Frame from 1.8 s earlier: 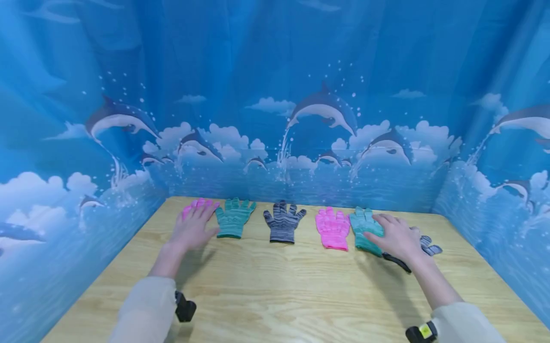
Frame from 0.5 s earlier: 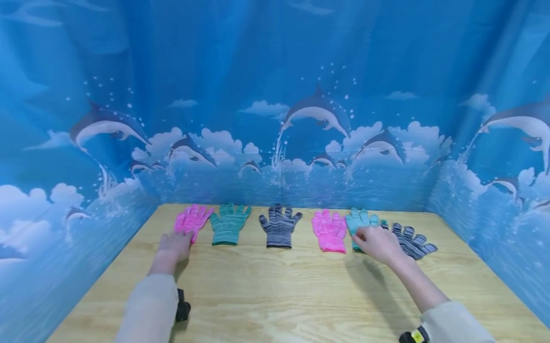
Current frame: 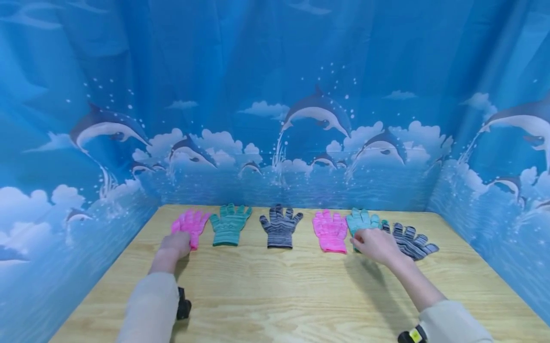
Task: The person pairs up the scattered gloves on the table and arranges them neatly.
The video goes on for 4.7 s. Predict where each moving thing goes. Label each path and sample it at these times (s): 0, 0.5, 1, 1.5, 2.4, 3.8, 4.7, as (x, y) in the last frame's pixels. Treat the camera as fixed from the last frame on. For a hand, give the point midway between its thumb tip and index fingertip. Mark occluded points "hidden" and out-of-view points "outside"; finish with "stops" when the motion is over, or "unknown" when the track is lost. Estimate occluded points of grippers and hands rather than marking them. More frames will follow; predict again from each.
pink knit glove: (331, 232) (331, 232) (331, 232) (331, 232) (329, 231) (329, 232) (340, 225)
right hand: (355, 245) (350, 245) (344, 241) (339, 236) (333, 245) (333, 235) (342, 219)

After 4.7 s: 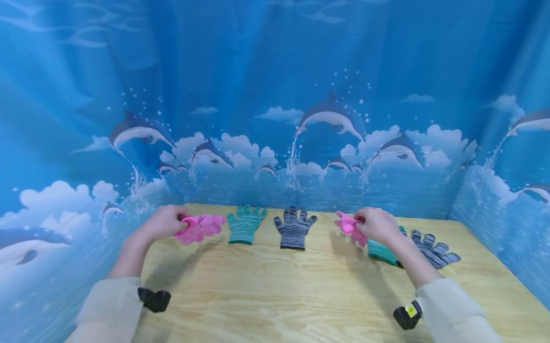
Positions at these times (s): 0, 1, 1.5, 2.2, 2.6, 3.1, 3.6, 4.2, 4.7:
pink knit glove: (198, 228) (218, 259) (222, 280) (224, 287) (226, 281) (226, 278) (227, 280) (219, 289) (219, 289)
pink knit glove: (351, 228) (348, 232) (345, 233) (344, 234) (340, 234) (330, 231) (327, 232) (290, 238) (256, 239)
left hand: (185, 227) (206, 260) (211, 292) (224, 316) (233, 312) (233, 306) (233, 306) (233, 319) (231, 322)
right hand: (354, 222) (352, 227) (349, 230) (348, 231) (345, 230) (335, 229) (331, 230) (292, 233) (258, 235)

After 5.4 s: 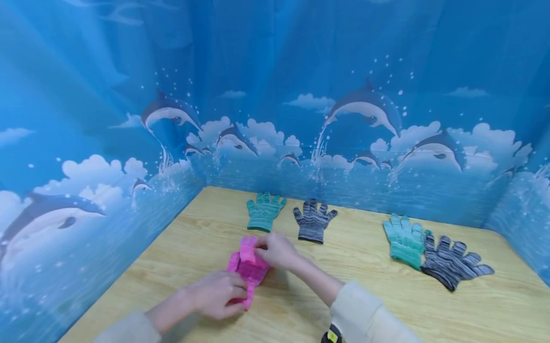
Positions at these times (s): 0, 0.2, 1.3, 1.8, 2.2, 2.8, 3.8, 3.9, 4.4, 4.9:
pink knit glove: (251, 260) (248, 262) (243, 265) (250, 265) (248, 268) (247, 268) stops
left hand: (246, 303) (244, 305) (241, 305) (239, 288) (237, 290) (241, 291) (239, 259) (237, 260) (238, 254) (238, 251)
right hand: (253, 251) (249, 256) (242, 270) (243, 281) (243, 286) (247, 284) (251, 288) stops

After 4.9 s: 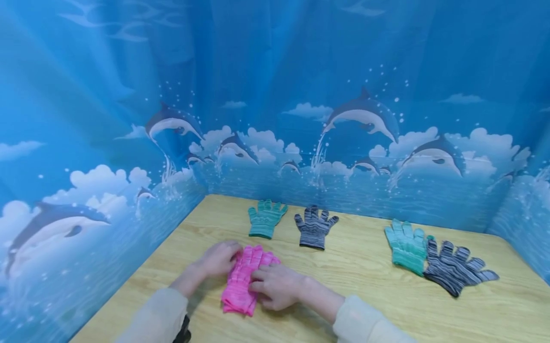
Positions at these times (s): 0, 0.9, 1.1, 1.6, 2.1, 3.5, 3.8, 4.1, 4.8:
left hand: (239, 258) (237, 261) (237, 261) (234, 261) (231, 258) (246, 247) stops
right hand: (253, 297) (252, 298) (252, 298) (252, 297) (251, 296) (254, 282) stops

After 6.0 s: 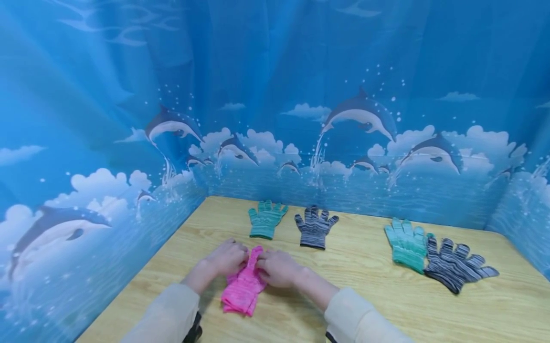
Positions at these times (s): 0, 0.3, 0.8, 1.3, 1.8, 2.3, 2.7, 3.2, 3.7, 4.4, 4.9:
right hand: (255, 272) (256, 262) (257, 256) (255, 253) (258, 254) (256, 260) (259, 258) (267, 263) (266, 261) (265, 254) (263, 252)

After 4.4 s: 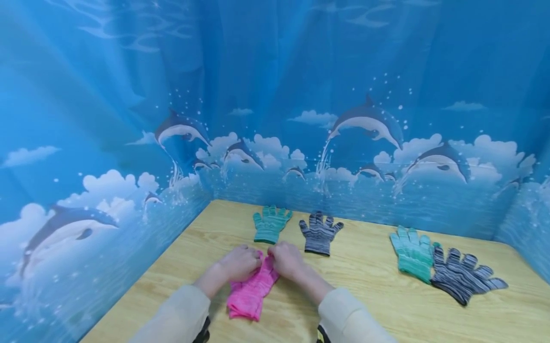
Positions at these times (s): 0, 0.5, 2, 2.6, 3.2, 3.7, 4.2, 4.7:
right hand: (270, 258) (267, 257) (267, 268) (269, 267) (279, 266) (278, 264) (277, 267) (277, 261)

